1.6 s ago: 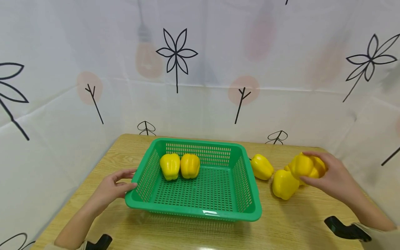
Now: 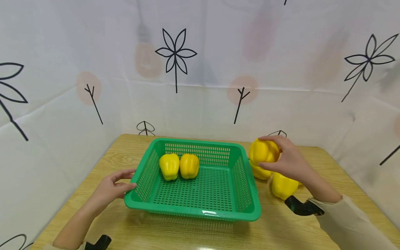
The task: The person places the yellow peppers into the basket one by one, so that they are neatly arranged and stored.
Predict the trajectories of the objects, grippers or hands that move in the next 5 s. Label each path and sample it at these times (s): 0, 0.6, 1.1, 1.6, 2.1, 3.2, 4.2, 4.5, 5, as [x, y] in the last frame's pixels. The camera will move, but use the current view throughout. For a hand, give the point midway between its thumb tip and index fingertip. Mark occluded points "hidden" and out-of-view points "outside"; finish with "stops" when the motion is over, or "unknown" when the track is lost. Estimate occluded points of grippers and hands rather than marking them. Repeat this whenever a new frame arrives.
yellow bell pepper: [264, 152] [243, 152] [228, 151] [213, 154] [207, 160] [210, 171] stops
right hand: [265, 153] [245, 152] [230, 152] [215, 154] [208, 160] [213, 164] [234, 157] [242, 160] [258, 166]

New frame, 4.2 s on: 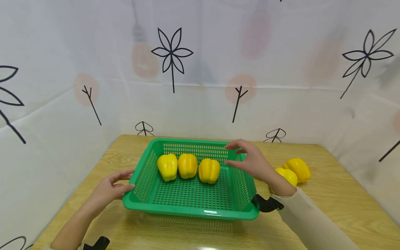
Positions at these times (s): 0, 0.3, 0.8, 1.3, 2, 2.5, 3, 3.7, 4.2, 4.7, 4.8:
yellow bell pepper: [286, 178] [286, 178] [286, 178] [286, 178] [286, 178] [281, 182] [282, 181] [281, 181] [281, 176] [280, 170] [280, 168]
right hand: [231, 156] [239, 159] [256, 165] [267, 172] [278, 181] [285, 182] [288, 186] [289, 186] [290, 182] [291, 176] [290, 175]

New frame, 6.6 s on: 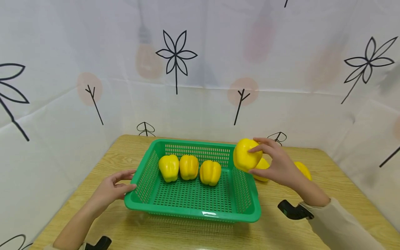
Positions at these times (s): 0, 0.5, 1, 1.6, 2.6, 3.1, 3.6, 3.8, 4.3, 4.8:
yellow bell pepper: [248, 155] [232, 152] [214, 153] [197, 154] [181, 189] [173, 190] [160, 191] stops
right hand: [256, 164] [240, 161] [222, 162] [205, 163] [187, 194] [182, 191] [168, 190] [170, 188] [180, 183] [200, 184]

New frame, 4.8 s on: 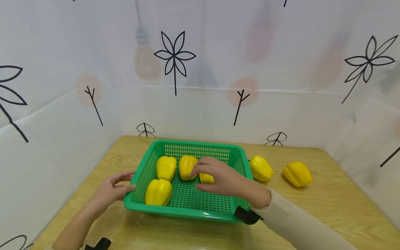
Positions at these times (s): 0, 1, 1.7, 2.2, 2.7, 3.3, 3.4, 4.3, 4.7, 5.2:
yellow bell pepper: [298, 174] [298, 174] [298, 174] [298, 174] [298, 174] [296, 174] [297, 174] [295, 174] [292, 180] [289, 184]
right hand: [198, 185] [242, 185] [274, 182] [286, 180] [291, 178] [297, 175] [299, 174] [300, 176] [297, 183] [293, 186]

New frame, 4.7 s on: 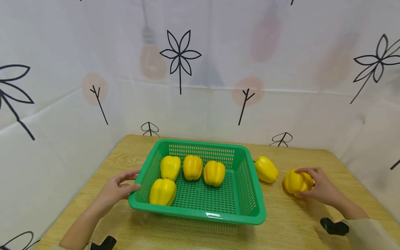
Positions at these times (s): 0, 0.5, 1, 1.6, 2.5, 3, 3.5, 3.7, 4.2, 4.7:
yellow bell pepper: [298, 182] [295, 186] [295, 182] [289, 176] [264, 169] [248, 169] [228, 169] [221, 170] [206, 175] [194, 182]
right hand: [303, 185] [300, 188] [300, 184] [294, 179] [270, 172] [253, 172] [232, 172] [225, 173] [209, 177] [196, 184]

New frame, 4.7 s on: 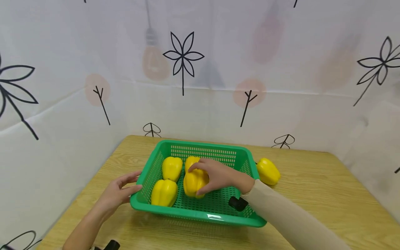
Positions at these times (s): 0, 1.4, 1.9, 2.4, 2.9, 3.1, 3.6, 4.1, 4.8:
yellow bell pepper: [196, 183] [190, 194] stops
yellow bell pepper: [268, 171] [268, 171] [268, 171] [268, 171] [268, 171] [268, 171] [268, 171] [272, 171] [279, 186]
right hand: [197, 185] [207, 181] [233, 182] [251, 183] [269, 182] [274, 180] [277, 176] [273, 172] [277, 180]

